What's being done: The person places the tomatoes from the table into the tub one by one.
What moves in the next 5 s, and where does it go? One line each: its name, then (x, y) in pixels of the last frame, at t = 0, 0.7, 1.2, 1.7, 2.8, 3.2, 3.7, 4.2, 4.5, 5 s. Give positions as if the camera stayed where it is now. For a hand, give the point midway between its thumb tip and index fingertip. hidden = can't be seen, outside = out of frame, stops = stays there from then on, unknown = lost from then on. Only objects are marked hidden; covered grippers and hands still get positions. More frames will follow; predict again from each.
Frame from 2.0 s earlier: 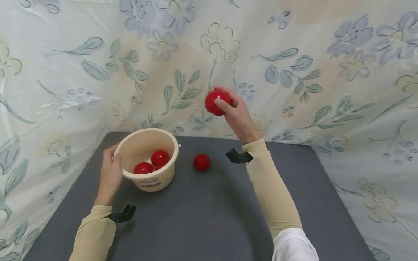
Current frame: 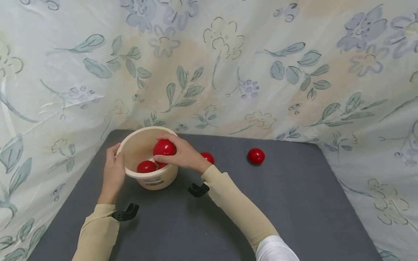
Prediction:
right hand: (156, 149) (157, 150) (158, 149) (168, 142) (264, 123) (264, 131) (260, 141) (256, 147) (255, 149) (254, 152)

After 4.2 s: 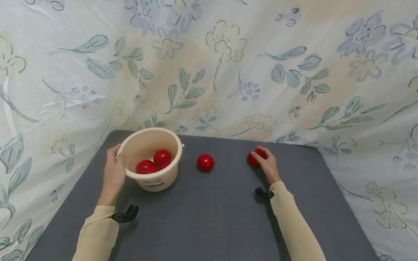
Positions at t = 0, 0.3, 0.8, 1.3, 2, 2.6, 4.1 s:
red tomato: (255, 158) (256, 158) (256, 158) (259, 151) (262, 129) (246, 117) (171, 135)
right hand: (256, 149) (255, 151) (254, 153) (259, 144) (263, 120) (245, 108) (166, 130)

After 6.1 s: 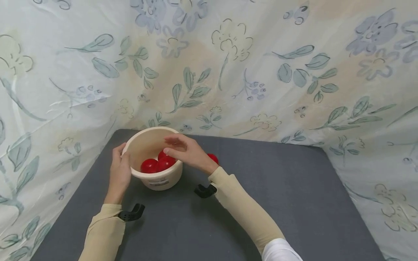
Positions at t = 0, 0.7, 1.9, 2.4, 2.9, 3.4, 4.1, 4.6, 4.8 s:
red tomato: (213, 159) (213, 159) (213, 159) (212, 159) (211, 158) (210, 158) (222, 153) (227, 148) (232, 143)
right hand: (166, 145) (203, 128) (215, 150) (209, 153) (206, 156) (203, 159) (214, 151) (219, 142) (225, 137)

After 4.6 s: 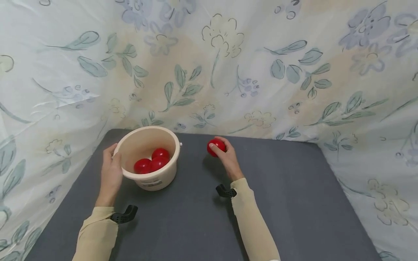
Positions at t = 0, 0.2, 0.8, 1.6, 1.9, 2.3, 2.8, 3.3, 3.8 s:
red tomato: (217, 148) (222, 142) (239, 121) (217, 100) (203, 101) (179, 115) (162, 131) (156, 141) hidden
right hand: (213, 141) (218, 136) (236, 114) (215, 91) (200, 93) (175, 108) (158, 126) (151, 138) unknown

